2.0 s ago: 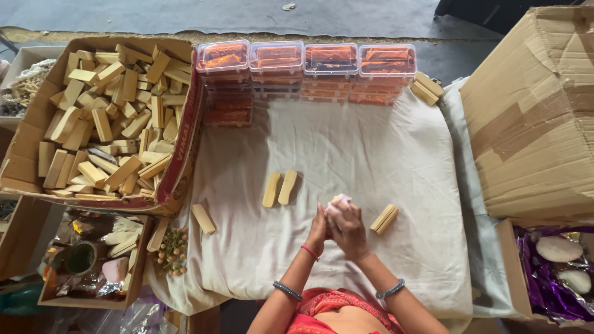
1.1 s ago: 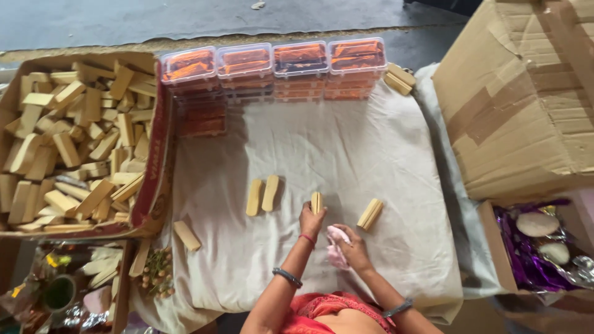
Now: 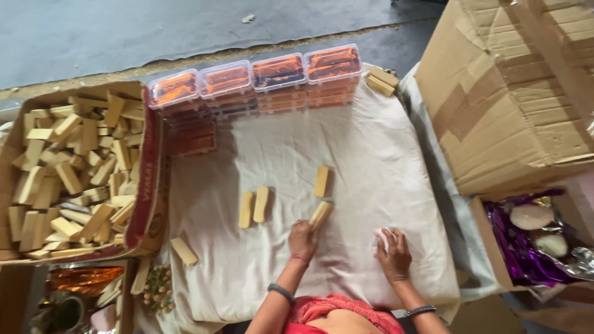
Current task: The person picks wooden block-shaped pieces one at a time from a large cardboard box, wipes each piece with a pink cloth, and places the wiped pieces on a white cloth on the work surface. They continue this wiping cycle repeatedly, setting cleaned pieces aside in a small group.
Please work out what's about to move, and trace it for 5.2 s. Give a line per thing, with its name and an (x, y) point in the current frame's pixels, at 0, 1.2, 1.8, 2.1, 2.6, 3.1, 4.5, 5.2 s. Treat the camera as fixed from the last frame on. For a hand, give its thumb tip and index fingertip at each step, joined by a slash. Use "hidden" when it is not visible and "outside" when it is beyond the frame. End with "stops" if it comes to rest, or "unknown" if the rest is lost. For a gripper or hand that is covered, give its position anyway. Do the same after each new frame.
pink cloth: (381, 241) (303, 224) (308, 221) (296, 225) (300, 211) (295, 212) (295, 222) (292, 231)
grooved pale wooden block: (320, 216) (300, 218) (299, 219) (302, 217) (298, 224) (298, 226) hidden (293, 217)
left hand: (316, 230)/(312, 226) (295, 235)/(290, 234) (297, 234)/(292, 234) (296, 235)/(294, 233) (295, 230)/(295, 234) (297, 229)/(301, 236) (291, 220)/(302, 235) (289, 217)/(301, 220)
right hand: (380, 238)/(384, 228) (299, 235)/(294, 227) (305, 220)/(301, 210) (297, 231)/(293, 221) (296, 218)/(295, 208) (292, 214)/(293, 204) (290, 230)/(290, 217) (292, 225)/(297, 213)

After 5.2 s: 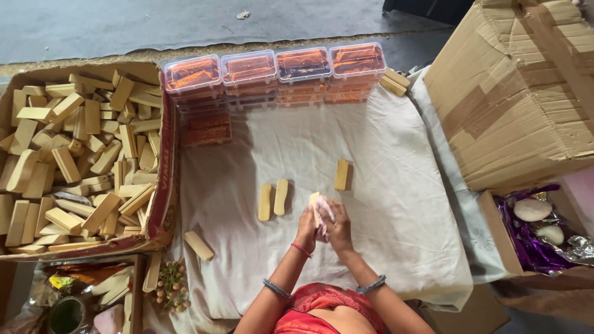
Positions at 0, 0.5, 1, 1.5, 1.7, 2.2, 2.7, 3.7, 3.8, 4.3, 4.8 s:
pink cloth: (322, 217) (326, 238) (332, 206) (318, 220) (322, 234) (326, 228) (321, 229) (328, 200) (328, 204) (335, 206) (327, 210)
grooved pale wooden block: (315, 204) (312, 213) (311, 208) (311, 204) (307, 214) (312, 212) (312, 210) (321, 215) (319, 210) (324, 224) (319, 221)
left hand: (311, 205)/(321, 207) (304, 203)/(314, 204) (324, 211)/(327, 225) (306, 203)/(321, 206) (300, 203)/(311, 206) (305, 206)/(316, 207) (305, 203)/(317, 203) (317, 207)/(324, 208) (318, 207)/(324, 206) (323, 210)/(331, 214) (315, 203)/(325, 209)
right hand: (322, 210)/(325, 199) (324, 235)/(326, 221) (332, 193)/(328, 190) (318, 219)/(320, 206) (319, 235)/(319, 221) (329, 238)/(317, 231) (318, 236)/(316, 225) (322, 209)/(322, 197) (322, 211)/(322, 200) (332, 200)/(331, 191) (324, 218)/(323, 206)

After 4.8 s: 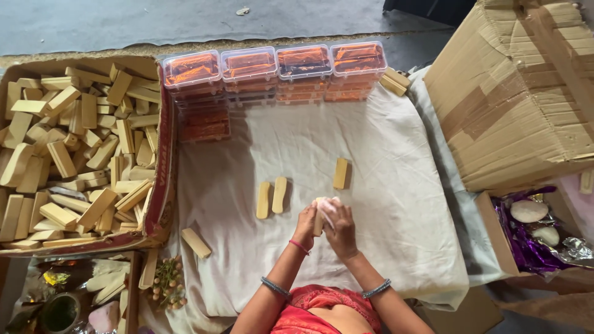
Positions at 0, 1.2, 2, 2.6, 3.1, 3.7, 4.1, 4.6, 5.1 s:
pink cloth: (327, 208) (321, 217) (335, 215) (322, 210) (320, 215) (325, 221) (320, 214) (331, 213) (320, 223)
grooved pale wooden block: (318, 219) (316, 212) (319, 229) (312, 210) (309, 203) (307, 207) (317, 201) (325, 230) (313, 206)
left hand: (315, 201)/(324, 206) (308, 199)/(320, 204) (326, 213)/(330, 216) (306, 196)/(317, 198) (298, 196)/(304, 191) (294, 199)/(300, 195) (309, 201)/(319, 200) (328, 208)/(331, 217) (305, 200)/(318, 203)
right hand: (324, 216)/(323, 203) (318, 225)/(315, 211) (326, 206)/(327, 204) (321, 214)/(318, 202) (315, 229)/(312, 217) (318, 235)/(315, 224) (321, 223)/(319, 210) (329, 193)/(326, 195) (316, 232)/(314, 219)

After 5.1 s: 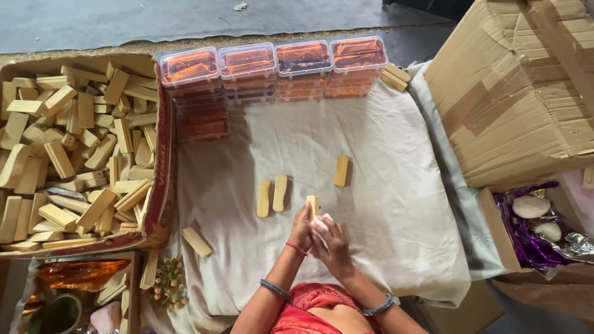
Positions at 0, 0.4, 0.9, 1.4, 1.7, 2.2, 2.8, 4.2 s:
pink cloth: (320, 226) (321, 216) (319, 233) (387, 207) (401, 207) stops
grooved pale wooden block: (313, 208) (318, 204) (313, 207) (317, 215) (324, 214) (355, 205) (372, 176) (373, 180)
wavy wooden block: (263, 198) (263, 198) (263, 198) (263, 198) (263, 198) (263, 198) (263, 198) (289, 197)
wavy wooden block: (279, 193) (279, 193) (279, 193) (279, 193) (279, 193) (279, 193) (279, 193) (328, 210)
left hand: (305, 202)/(318, 205) (311, 204)/(323, 204) (316, 203)/(320, 205) (318, 217)/(313, 201) (317, 208)/(319, 200) (311, 223)/(315, 221) (307, 230)/(315, 231) (280, 210)/(277, 200)
right hand: (316, 234)/(315, 222) (316, 223)/(316, 212) (320, 227)/(320, 215) (382, 204)/(386, 191) (346, 218)/(353, 203) (349, 212)/(358, 200) (362, 185)/(373, 171) (330, 218)/(330, 203)

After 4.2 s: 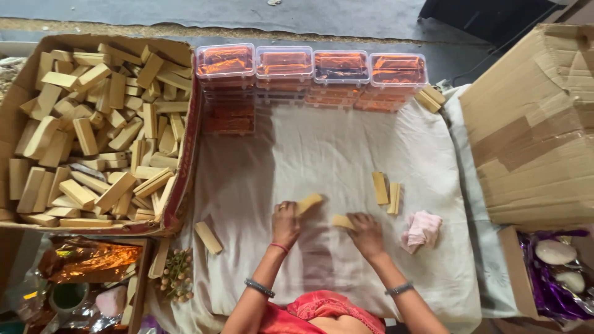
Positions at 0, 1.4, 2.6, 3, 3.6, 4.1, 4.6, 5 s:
wavy wooden block: (307, 204) (333, 205) (340, 203) (326, 206) (315, 208) hidden hidden hidden
wavy wooden block: (344, 222) (338, 235) (363, 221) (362, 218) (325, 203) (318, 205) (318, 204) (327, 187)
left hand: (295, 216)/(293, 205) (325, 229)/(327, 225) (336, 210)/(331, 193) (312, 212)/(311, 193) (308, 216)/(301, 200) stops
right hand: (345, 231)/(347, 215) (341, 245)/(342, 224) (358, 230)/(368, 214) (359, 224)/(367, 213) (328, 212)/(328, 196) (325, 213)/(318, 197) (327, 212)/(319, 195) (333, 198)/(328, 176)

